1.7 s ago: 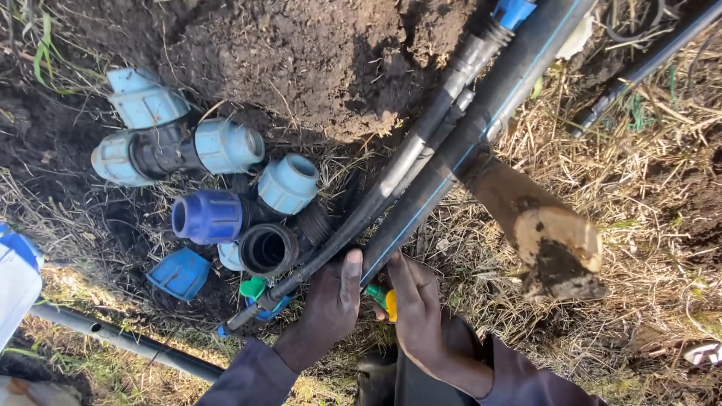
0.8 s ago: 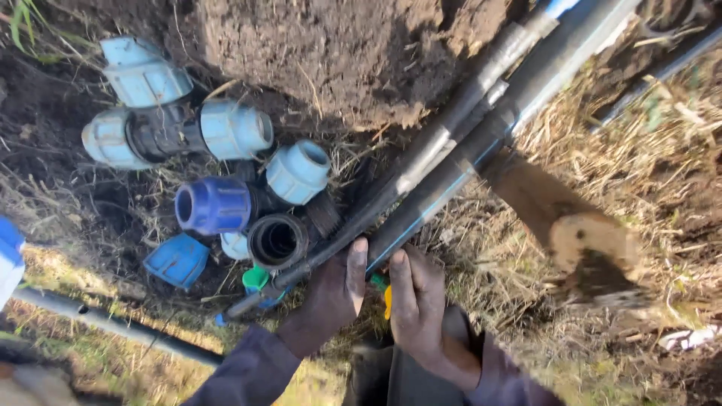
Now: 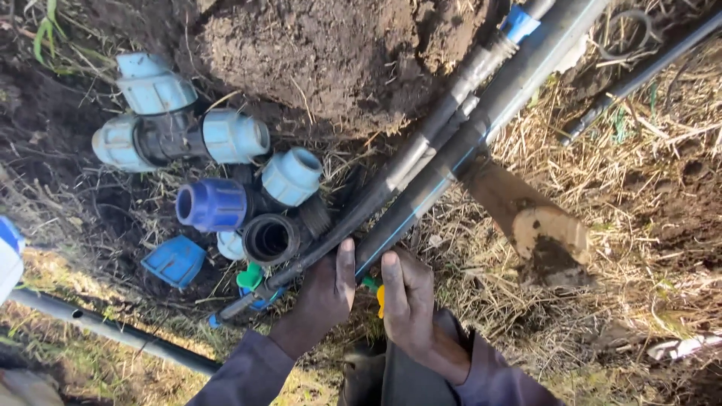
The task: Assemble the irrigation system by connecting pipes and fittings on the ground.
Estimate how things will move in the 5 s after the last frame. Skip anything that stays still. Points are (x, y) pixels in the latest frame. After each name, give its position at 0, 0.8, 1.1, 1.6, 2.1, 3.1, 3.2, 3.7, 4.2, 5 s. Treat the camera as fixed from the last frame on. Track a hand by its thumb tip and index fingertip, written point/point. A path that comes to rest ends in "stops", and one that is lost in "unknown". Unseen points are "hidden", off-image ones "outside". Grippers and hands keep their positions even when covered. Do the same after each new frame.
right hand: (387, 259)/(393, 294) (368, 318)/(366, 309) (363, 306)/(362, 310) (368, 309)/(370, 310) (367, 318)/(378, 278) (362, 307)/(382, 297) (367, 311)/(393, 309) (373, 313)/(386, 300) (378, 322)/(398, 287) (376, 305)/(385, 294)

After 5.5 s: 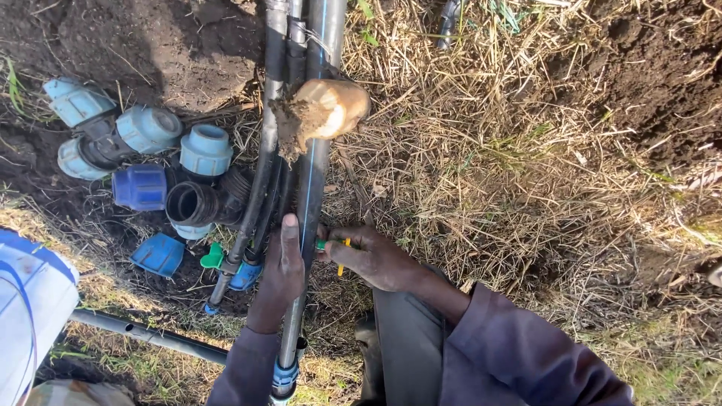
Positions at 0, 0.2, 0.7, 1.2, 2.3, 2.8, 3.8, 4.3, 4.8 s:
green valve with yellow handle: (340, 248) (337, 248) (338, 251) (335, 260) (344, 258) (348, 258) (339, 238) (332, 249) (317, 251)
left hand: (305, 246)/(302, 211) (290, 243)/(319, 239) (293, 240)/(320, 236) (287, 230)/(313, 259) (308, 250)/(309, 231) (304, 251)/(309, 234) (291, 238)/(320, 265) (311, 245)/(302, 229) (312, 249)/(316, 240)
right hand: (319, 252)/(316, 251) (316, 256)/(312, 254) (325, 258)/(324, 250) (324, 263)/(325, 250) (323, 276)/(348, 250) (326, 277)/(353, 245) (308, 219)/(307, 232) (315, 229)/(315, 252) (307, 232)/(321, 252)

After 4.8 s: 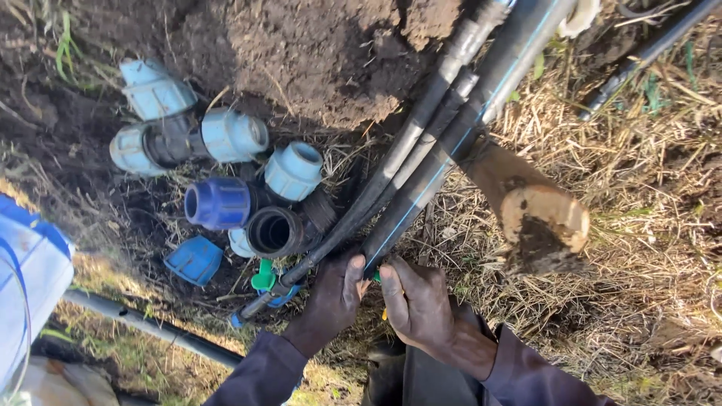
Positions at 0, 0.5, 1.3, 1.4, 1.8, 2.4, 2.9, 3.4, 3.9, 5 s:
green valve with yellow handle: (382, 285) (387, 293) (399, 292) stops
black threaded tee body: (291, 227) (291, 227) (291, 227) (291, 227) (291, 227) (291, 227) (291, 227) (291, 227) (313, 268) (269, 205)
left hand: (362, 274)/(364, 262) (370, 279)/(359, 266) (368, 274)/(358, 256) (369, 274)/(359, 256) (386, 272)/(377, 252) (359, 273)/(356, 255) (322, 343)/(323, 322) (290, 266)/(220, 233) (303, 320)/(295, 349) (237, 253)/(191, 208)
right hand: (387, 271)/(390, 290) (392, 265)/(388, 273) (442, 302)/(408, 290) (490, 288)/(423, 271) (549, 283)/(432, 274) (444, 315)/(414, 273) (445, 315)/(424, 304) (441, 315)/(421, 305) (443, 307)/(424, 304) (444, 306)/(429, 301)

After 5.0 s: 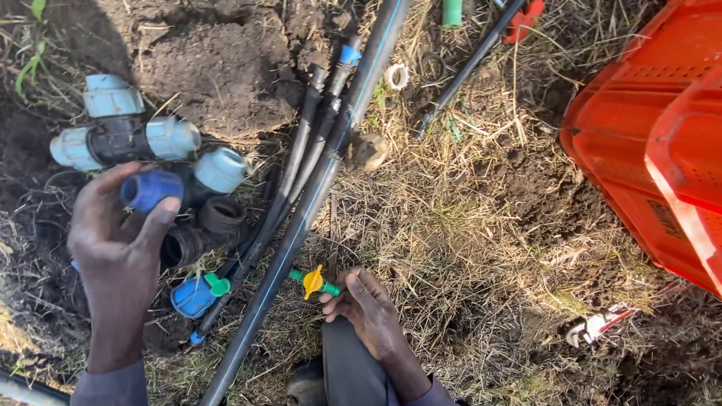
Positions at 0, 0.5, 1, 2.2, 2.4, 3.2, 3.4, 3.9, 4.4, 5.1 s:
green valve with yellow handle: (312, 282) (312, 282) (312, 282) (312, 282) (312, 282) (312, 282) (312, 282) (312, 282) (313, 279) (480, 302)
tee fitting with one dark blue and two light blue caps: (180, 188) (84, 218) (197, 265) (285, 356) (320, 361) (379, 290) (372, 286) (370, 287) (370, 284) (531, 348)
left hand: (173, 202)/(137, 168) (11, 274)/(11, 234) (155, 256)/(201, 215) (266, 401)/(277, 328) (307, 405)/(308, 345) (298, 304)/(295, 297) (283, 280)/(272, 263) (294, 248)/(306, 240) (303, 245)/(314, 265) (489, 300)/(487, 289)
right hand: (350, 281)/(339, 283) (349, 280)/(338, 284) (352, 277)/(339, 282) (356, 277)/(338, 277) (393, 285)/(350, 284) (363, 305)/(364, 279) (354, 299)/(359, 272) (347, 298)/(351, 279) (340, 291)/(348, 273) (514, 345)/(512, 306)

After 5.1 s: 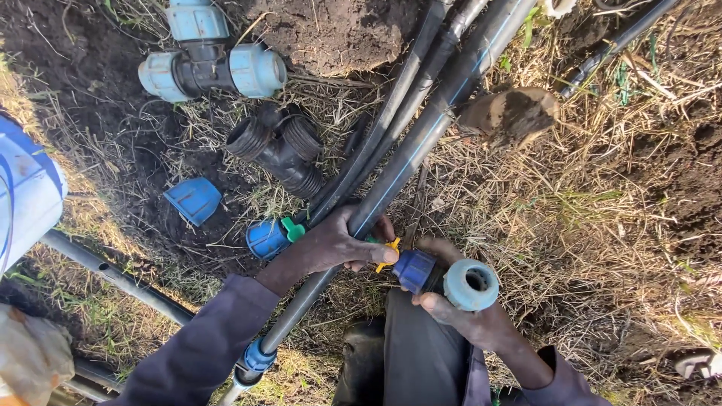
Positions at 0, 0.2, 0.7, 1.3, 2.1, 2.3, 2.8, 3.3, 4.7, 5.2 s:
green valve with yellow handle: (387, 253) (400, 251) (384, 257) (193, 330) (182, 328) (202, 319) stops
tee fitting with one dark blue and two light blue caps: (446, 282) (459, 280) (433, 303) (261, 343) (365, 148) (321, 88) (322, 105) stops
tee fitting with three light blue caps: (206, 67) (206, 67) (206, 67) (206, 67) (206, 67) (206, 67) (206, 67) (206, 67) outside outside
blue compression cap nut: (193, 200) (193, 200) (193, 200) (193, 200) (193, 200) (193, 200) (193, 200) outside outside outside
left hand: (391, 255)/(390, 234) (402, 256)/(408, 229) (386, 275)/(360, 205) (200, 353)/(197, 301) (197, 356)/(152, 305) (190, 354)/(124, 313) outside outside outside outside
right hand: (425, 300)/(418, 244) (439, 273)/(419, 247) (404, 302)/(413, 258) (239, 358)/(217, 314) (333, 216)/(369, 150) (303, 183)/(353, 118) outside (226, 391)/(234, 381) (225, 385)/(238, 382) (220, 380)/(233, 376)

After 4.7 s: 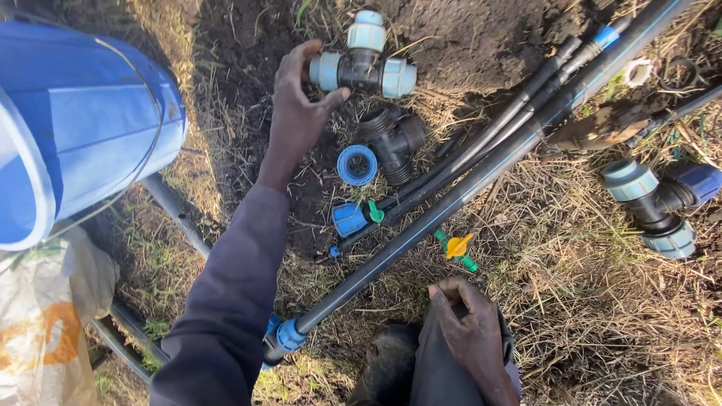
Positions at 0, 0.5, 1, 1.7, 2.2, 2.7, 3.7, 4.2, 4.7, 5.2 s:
green valve with yellow handle: (457, 248) (457, 248) (457, 248) (457, 248) (456, 248) (461, 243) (444, 241) (448, 234) (449, 235) (443, 241)
tee fitting with three light blue caps: (361, 69) (387, 128) (491, 266) (516, 298) (501, 293) (503, 283) (497, 273) (505, 260) (509, 254) (499, 263)
left hand: (346, 90)/(320, 43) (386, 161)/(377, 127) (500, 304)/(478, 277) (451, 247)/(438, 213) (470, 234)/(460, 219) (459, 244)/(457, 232) (455, 241)/(443, 214) (457, 242)/(452, 222) (465, 237)/(451, 204) (464, 249)/(433, 202)
right hand: (434, 293)/(434, 302) (433, 287)/(435, 295) (539, 298)/(492, 258) (527, 279)/(521, 277) (503, 276)/(503, 276) (492, 260)/(466, 252) (457, 273)/(479, 246) (469, 263)/(490, 235) (473, 259)/(487, 230) (467, 274)/(486, 237)

